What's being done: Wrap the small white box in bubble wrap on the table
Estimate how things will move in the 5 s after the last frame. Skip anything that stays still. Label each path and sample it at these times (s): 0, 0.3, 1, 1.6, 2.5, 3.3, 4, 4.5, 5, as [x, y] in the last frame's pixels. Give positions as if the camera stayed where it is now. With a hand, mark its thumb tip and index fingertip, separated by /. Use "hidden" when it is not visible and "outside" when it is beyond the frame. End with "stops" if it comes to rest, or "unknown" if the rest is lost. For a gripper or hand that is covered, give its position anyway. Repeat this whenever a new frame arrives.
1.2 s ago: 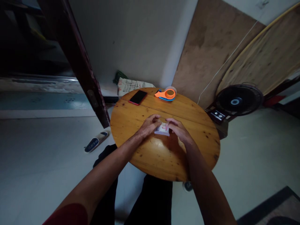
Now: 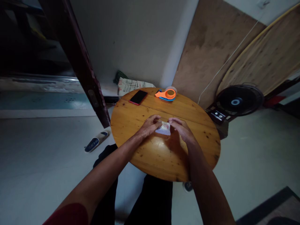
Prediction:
right hand: [170, 122]/[168, 120] [167, 124]/[166, 121] [169, 121]/[168, 121] [169, 120]/[166, 120] [172, 118]/[170, 118] [169, 118]/[164, 121] [176, 117]/[174, 109] [173, 118]/[170, 118] [167, 123]/[166, 127]

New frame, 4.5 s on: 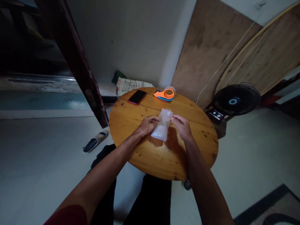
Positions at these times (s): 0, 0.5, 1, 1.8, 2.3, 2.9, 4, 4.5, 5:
small white box: [161, 131] [161, 131] [161, 128] [162, 126] [161, 127] [161, 127] [161, 127] [163, 129] [190, 126]
bubble wrap sheet: [162, 125] [163, 125] [164, 123] [165, 123] [160, 122] [162, 121] [161, 125] [158, 128] [158, 129]
left hand: [159, 123]/[161, 122] [159, 123]/[161, 123] [161, 122]/[160, 118] [156, 119]/[155, 121] [148, 119]/[150, 115] [149, 120]/[152, 114] [157, 130]/[156, 127] [157, 147]/[158, 124] [160, 152]/[159, 131]
right hand: [171, 118]/[169, 118] [166, 123]/[165, 127] [176, 122]/[174, 120] [181, 125]/[180, 121] [172, 120]/[168, 119] [174, 119]/[172, 122] [173, 125]/[172, 133] [165, 133]/[163, 125] [190, 126]/[194, 121]

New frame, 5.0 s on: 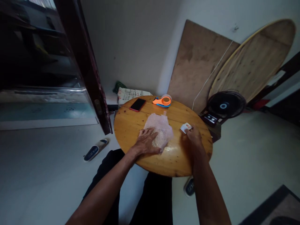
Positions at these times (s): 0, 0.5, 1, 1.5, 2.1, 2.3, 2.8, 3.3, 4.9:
left hand: [161, 152]/[159, 134] [161, 152]/[159, 134] [159, 139]/[158, 132] [160, 139]/[158, 127] [166, 137]/[163, 126] [165, 137]/[163, 126] [166, 139]/[163, 126] [166, 138]/[162, 126] [174, 147]/[171, 133]
right hand: [186, 128]/[189, 124] [157, 132]/[157, 130] [167, 136]/[168, 129] [167, 132]/[169, 125] [169, 129]/[171, 124] [168, 124]/[170, 122] [170, 123]/[172, 123] [167, 137]/[168, 126] [186, 124]/[187, 121]

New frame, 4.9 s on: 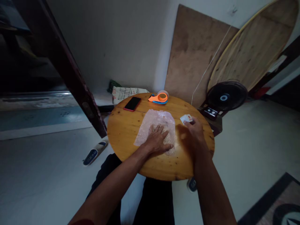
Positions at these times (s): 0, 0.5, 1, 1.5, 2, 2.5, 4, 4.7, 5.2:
small white box: [186, 119] [167, 123] [166, 124] [158, 129] [158, 129] [158, 129] [163, 129] [161, 128] [160, 129]
bubble wrap sheet: [156, 131] [156, 131] [156, 131] [156, 131] [156, 131] [156, 131] [161, 124] stops
left hand: [173, 147]/[169, 132] [173, 148]/[171, 131] [155, 134]/[157, 129] [152, 136]/[155, 125] [151, 136]/[155, 125] [152, 136]/[155, 124] [159, 125]/[158, 125] [159, 124]/[156, 125] [158, 125]/[155, 126]
right hand: [185, 122]/[186, 118] [166, 123]/[163, 121] [166, 126]/[164, 120] [160, 135]/[158, 125] [160, 134]/[158, 127] [160, 135]/[158, 126] [164, 128]/[164, 129] [165, 127]/[166, 129] [164, 127]/[167, 129]

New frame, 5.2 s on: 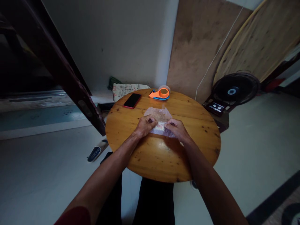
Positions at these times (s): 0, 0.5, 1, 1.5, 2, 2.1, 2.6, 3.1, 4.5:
bubble wrap sheet: [159, 122] [159, 122] [157, 121] [156, 121] [155, 121] [155, 121] [157, 122] [158, 121] [165, 122]
left hand: [158, 122]/[155, 124] [158, 123]/[155, 121] [157, 122]/[155, 120] [148, 125]/[149, 122] [148, 123]/[141, 123] [148, 124]/[143, 126] [151, 126]/[146, 127] [152, 125]/[149, 126] [159, 133]/[162, 131]
right hand: [165, 125]/[167, 127] [164, 124]/[166, 122] [161, 127]/[161, 126] [161, 127]/[160, 127] [161, 128]/[161, 127] [161, 128]/[161, 127] [161, 127]/[161, 127] [161, 127]/[160, 127] [170, 127]/[168, 125]

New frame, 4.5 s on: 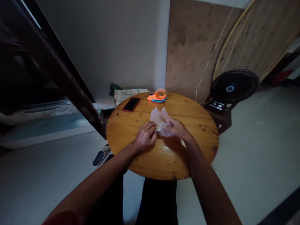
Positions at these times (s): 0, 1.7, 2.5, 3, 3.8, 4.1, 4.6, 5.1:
right hand: [167, 127]/[165, 125] [167, 126]/[170, 128] [161, 122]/[164, 117] [162, 123]/[164, 117] [158, 130]/[159, 115] [159, 130]/[157, 115] [162, 128]/[160, 123] [159, 129]/[157, 127]

